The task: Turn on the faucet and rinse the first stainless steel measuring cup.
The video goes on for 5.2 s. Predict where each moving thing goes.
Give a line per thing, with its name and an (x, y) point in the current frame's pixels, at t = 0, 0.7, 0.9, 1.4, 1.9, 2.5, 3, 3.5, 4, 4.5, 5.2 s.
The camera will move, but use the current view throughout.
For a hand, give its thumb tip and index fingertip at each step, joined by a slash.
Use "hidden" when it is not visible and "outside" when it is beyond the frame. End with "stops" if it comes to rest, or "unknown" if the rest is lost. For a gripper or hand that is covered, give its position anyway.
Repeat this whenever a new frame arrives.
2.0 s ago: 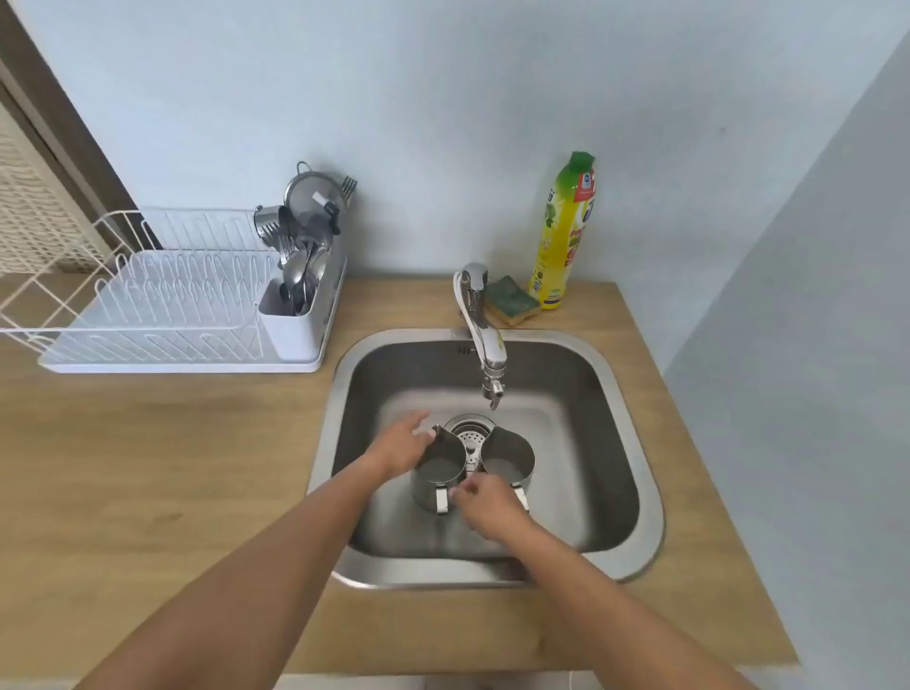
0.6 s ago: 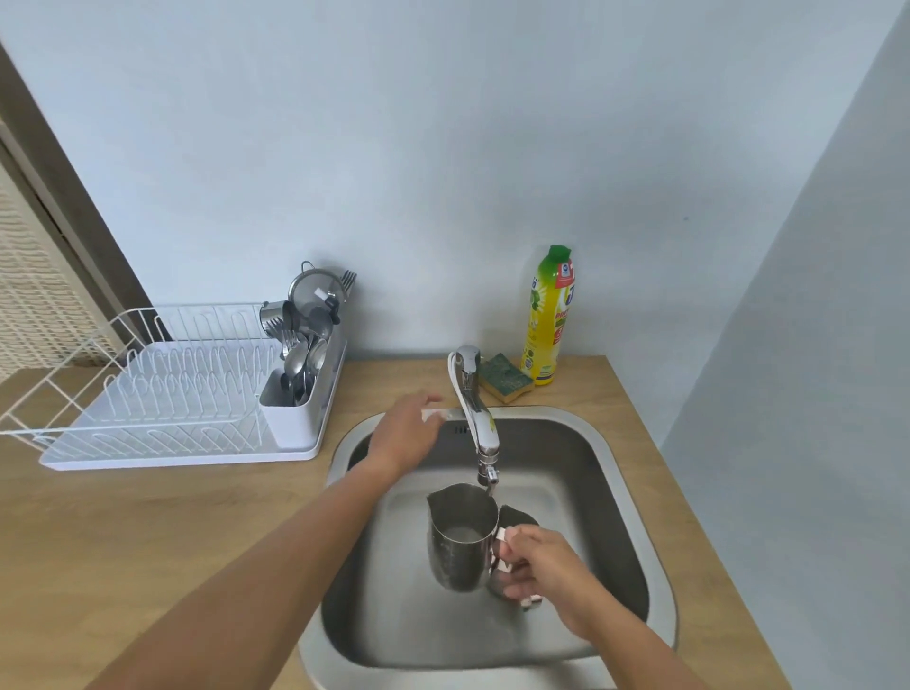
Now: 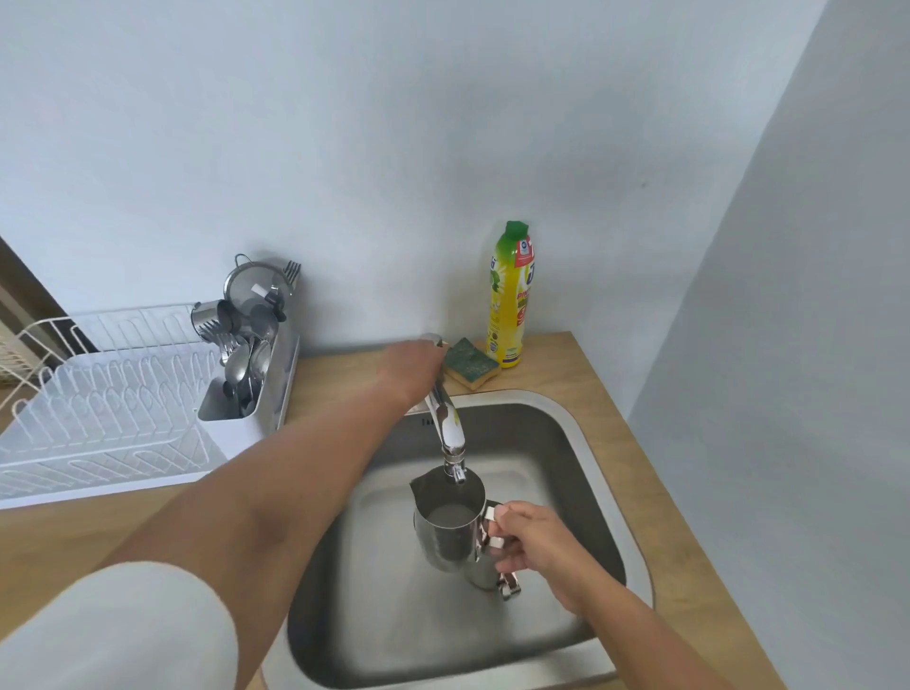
stainless steel measuring cup: (449, 516) (451, 514) (450, 519) (441, 519) (443, 528) (434, 530) (448, 530) (456, 534) (453, 524) (458, 535) (452, 537)
stainless steel measuring cup: (486, 570) (486, 570) (486, 570) (486, 570) (486, 570) (494, 532) (507, 471) stops
left hand: (426, 360)/(433, 357) (414, 348)/(427, 351) (434, 344)/(445, 332) (422, 562)/(422, 471) (461, 562)/(426, 488) (453, 562)/(417, 492) (465, 561)/(428, 491) (474, 566)/(441, 496) (463, 569)/(440, 492) (464, 566)/(443, 497) (450, 563)/(432, 505)
right hand: (495, 514)/(487, 533) (495, 509)/(489, 530) (494, 512)/(489, 531) (488, 516)/(482, 535) (495, 507)/(488, 529) (504, 568)/(510, 569) (528, 505)/(528, 498) (507, 508)/(497, 521) (496, 522)/(491, 535) stops

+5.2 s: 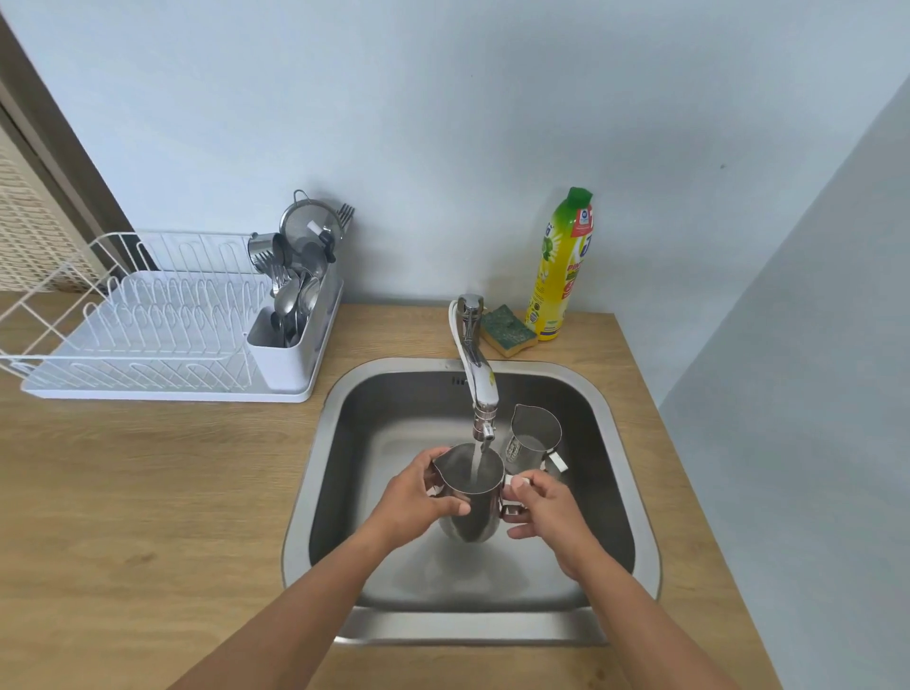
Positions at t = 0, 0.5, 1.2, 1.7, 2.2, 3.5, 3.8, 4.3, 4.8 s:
stainless steel measuring cup: (471, 491) (470, 487) (464, 497) (458, 507) (466, 504) (444, 482) (483, 511) (481, 459) (463, 506)
left hand: (465, 514)/(455, 458) (461, 508)/(449, 457) (461, 467)/(447, 467) (453, 450)/(452, 486) (460, 474)/(455, 476) (451, 496)/(427, 448) (470, 525)/(446, 485) (477, 497)/(459, 444) (461, 505)/(431, 471)
right hand: (516, 480)/(508, 491) (512, 475)/(505, 484) (505, 465)/(504, 480) (499, 472)/(502, 497) (506, 470)/(507, 490) (493, 472)/(488, 482) (517, 476)/(512, 488) (526, 460)/(518, 467) (506, 472)/(500, 493)

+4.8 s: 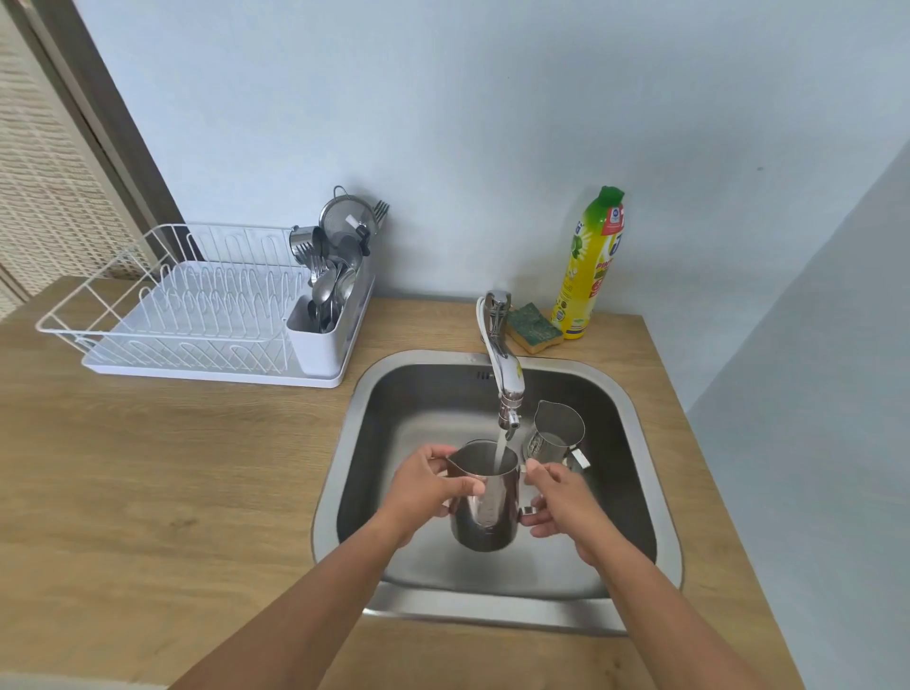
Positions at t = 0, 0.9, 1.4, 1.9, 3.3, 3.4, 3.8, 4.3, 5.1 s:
stainless steel measuring cup: (485, 494) (498, 483) (498, 486) (493, 481) (488, 481) (490, 485) (501, 516) (511, 475) (467, 467)
left hand: (483, 491)/(455, 458) (494, 494)/(470, 450) (494, 496)/(472, 454) (489, 486)/(469, 448) (475, 430)/(474, 459) (478, 433)/(475, 458) (491, 490)/(479, 484) (501, 508)/(483, 454) (478, 469)/(454, 419)
right hand: (529, 462)/(522, 483) (540, 461)/(536, 473) (539, 468)/(537, 480) (534, 463)/(532, 476) (530, 449)/(528, 477) (532, 449)/(529, 478) (535, 471)/(539, 502) (548, 472)/(551, 481) (514, 466)/(510, 476)

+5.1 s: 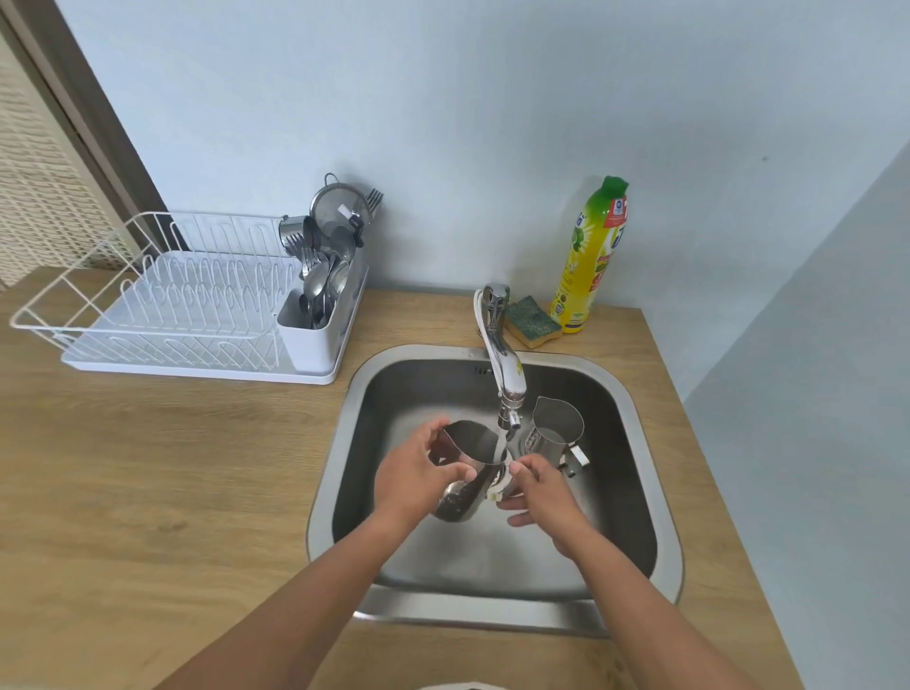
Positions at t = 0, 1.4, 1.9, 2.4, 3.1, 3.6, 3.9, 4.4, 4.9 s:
stainless steel measuring cup: (465, 467) (463, 448) (502, 504) (516, 455) (485, 468) (488, 454) (490, 457) (483, 472) (480, 494)
left hand: (477, 470)/(452, 417) (468, 460)/(447, 413) (487, 491)/(471, 468) (503, 486)/(488, 435) (481, 480)/(458, 435) (481, 482)/(464, 435) (484, 481)/(465, 436) (482, 479)/(462, 439) (481, 454)/(463, 464)
right hand: (513, 465)/(509, 475) (511, 449)/(507, 454) (541, 462)/(543, 475) (557, 454)/(561, 465) (532, 450)/(532, 461) (534, 450)/(534, 459) (534, 451)/(535, 458) (529, 458)/(529, 470) (525, 461)/(526, 485)

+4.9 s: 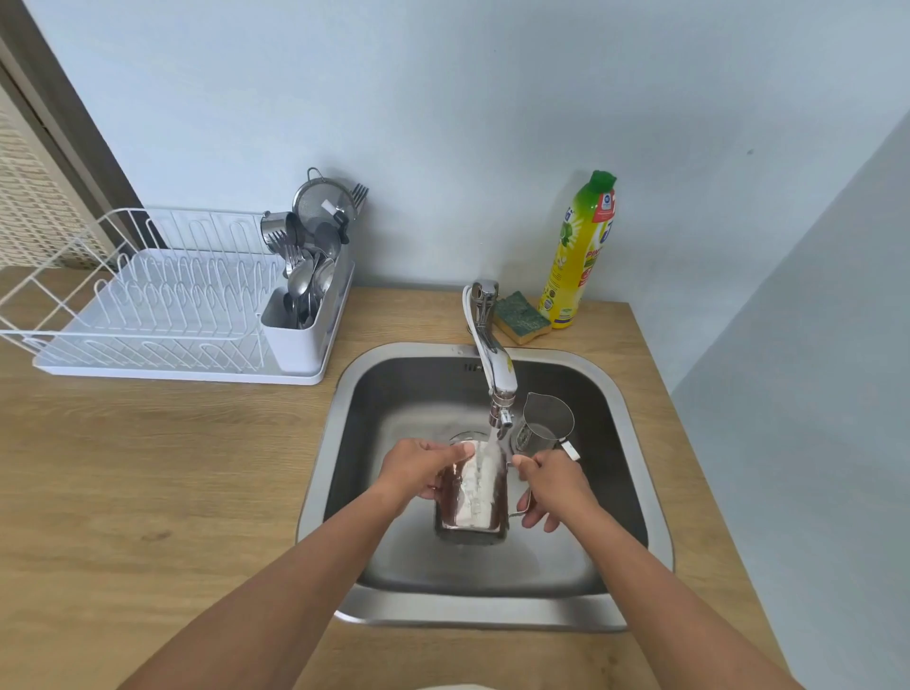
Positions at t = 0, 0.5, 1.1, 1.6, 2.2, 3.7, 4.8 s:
stainless steel measuring cup: (472, 492) (480, 502) (500, 499) (501, 451) (460, 448) (490, 473) (490, 468)
left hand: (473, 453)/(455, 463) (470, 444)/(451, 470) (478, 491)/(463, 461) (488, 487)/(483, 430) (471, 449)/(444, 402) (494, 478)/(476, 440) (489, 470)/(474, 430)
right hand: (517, 459)/(518, 482) (516, 466)/(524, 496) (528, 456)/(533, 470) (539, 452)/(543, 462) (506, 439)/(502, 449) (536, 452)/(535, 463) (537, 448)/(536, 459)

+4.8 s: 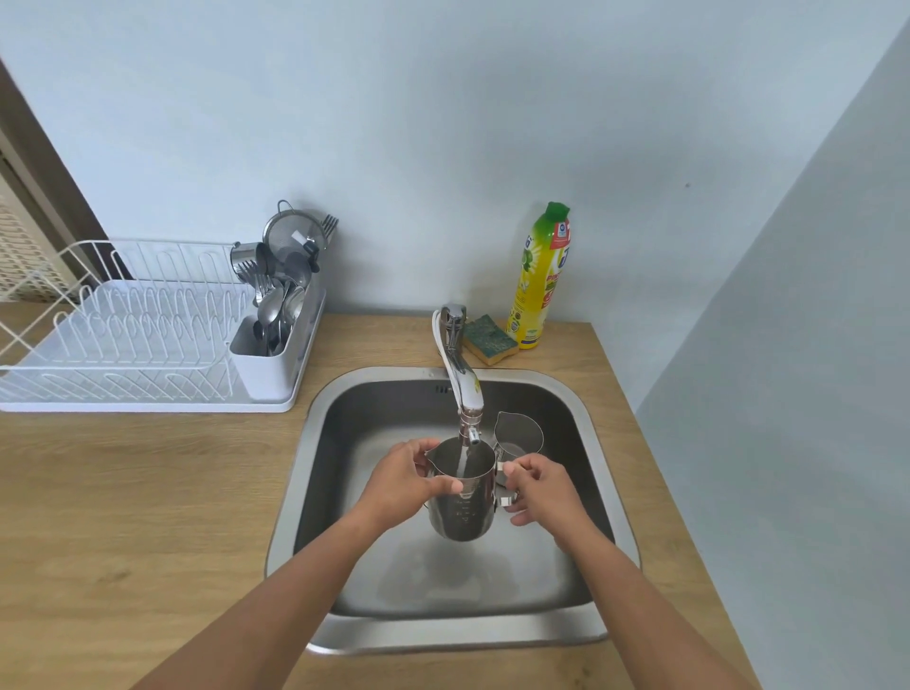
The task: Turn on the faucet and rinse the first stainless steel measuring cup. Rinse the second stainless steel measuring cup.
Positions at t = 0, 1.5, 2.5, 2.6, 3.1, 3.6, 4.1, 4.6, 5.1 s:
stainless steel measuring cup: (462, 487) (433, 536) (398, 537) (398, 523) (391, 465) (401, 432) (383, 440) stops
stainless steel measuring cup: (518, 438) (518, 438) (518, 438) (518, 438) (512, 445) (513, 441) (490, 465) (480, 478) (477, 515)
left hand: (461, 489)/(445, 449) (436, 487)/(422, 495) (411, 536)/(390, 474) (405, 538)/(391, 473) (411, 472)/(363, 436) (422, 445)/(378, 403) (451, 462)/(443, 414) (474, 523)/(462, 456) (475, 531)/(466, 506)
right hand: (507, 464)/(506, 475) (484, 503)/(488, 533) (435, 511)/(436, 522) (430, 510)/(431, 519) (527, 466)/(552, 460) (529, 463)/(529, 472) (521, 485)/(514, 495) (517, 488)/(509, 499) (516, 482)/(513, 504)

